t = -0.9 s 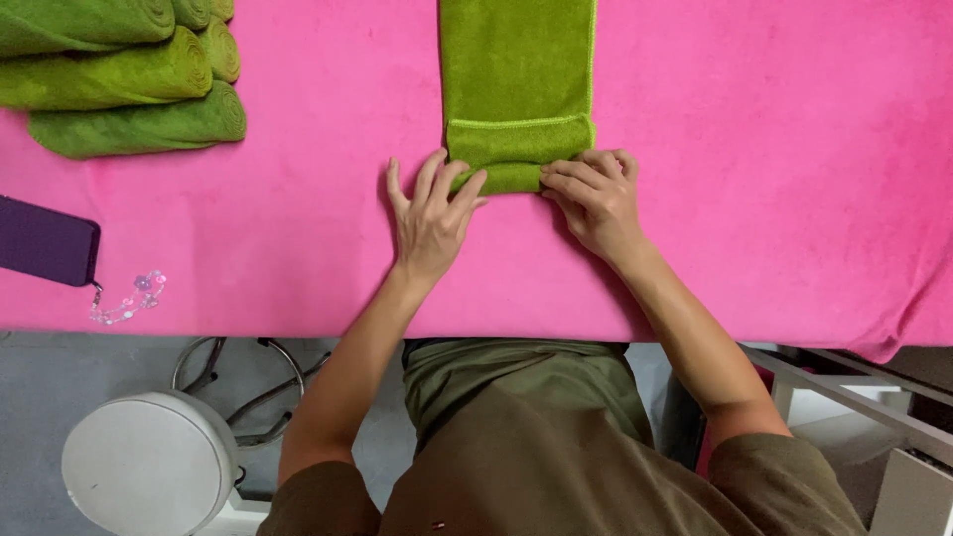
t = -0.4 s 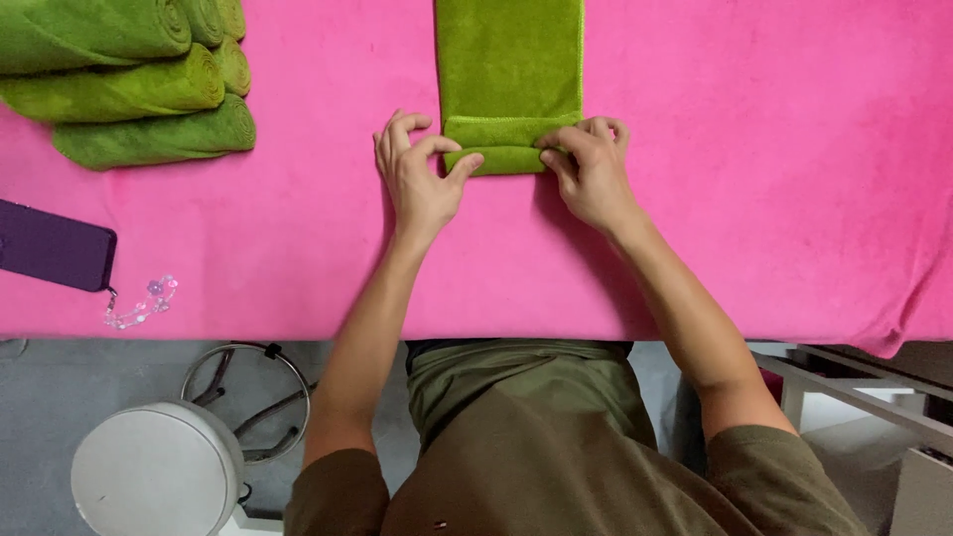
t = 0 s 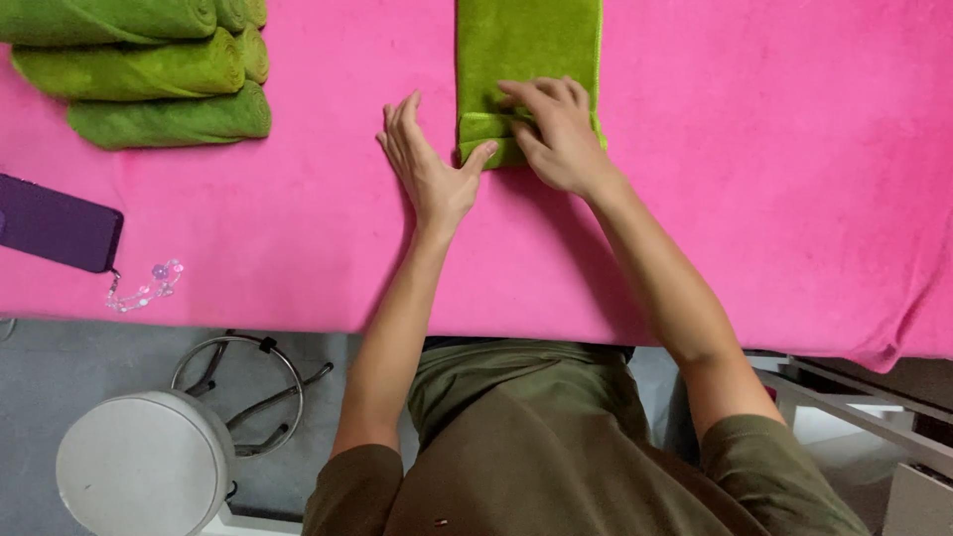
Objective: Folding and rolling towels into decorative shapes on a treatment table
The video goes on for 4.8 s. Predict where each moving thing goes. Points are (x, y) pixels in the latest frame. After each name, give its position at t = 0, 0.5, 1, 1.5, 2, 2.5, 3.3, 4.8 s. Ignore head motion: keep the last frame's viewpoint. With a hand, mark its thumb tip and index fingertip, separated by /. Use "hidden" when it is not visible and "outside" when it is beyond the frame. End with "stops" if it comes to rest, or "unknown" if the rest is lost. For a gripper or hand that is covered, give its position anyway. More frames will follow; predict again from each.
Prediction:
green towel folded into a long strip: (529, 86) (526, 74) (529, 70) (529, 72) (531, 71) (530, 68) (529, 52) (529, 77)
left hand: (495, 142)/(415, 98) (489, 142)/(414, 97) (494, 145)/(475, 138) (496, 143)/(475, 143) (509, 160)/(514, 156) (496, 163)/(517, 139) (512, 129)/(504, 109) (495, 157)/(481, 153)
right hand: (517, 129)/(499, 87) (465, 125)/(450, 104) (473, 125)/(460, 74) (576, 111)/(575, 89) (537, 169)/(526, 155) (549, 154)/(544, 146) (571, 112)/(583, 110) (587, 141)/(577, 153)

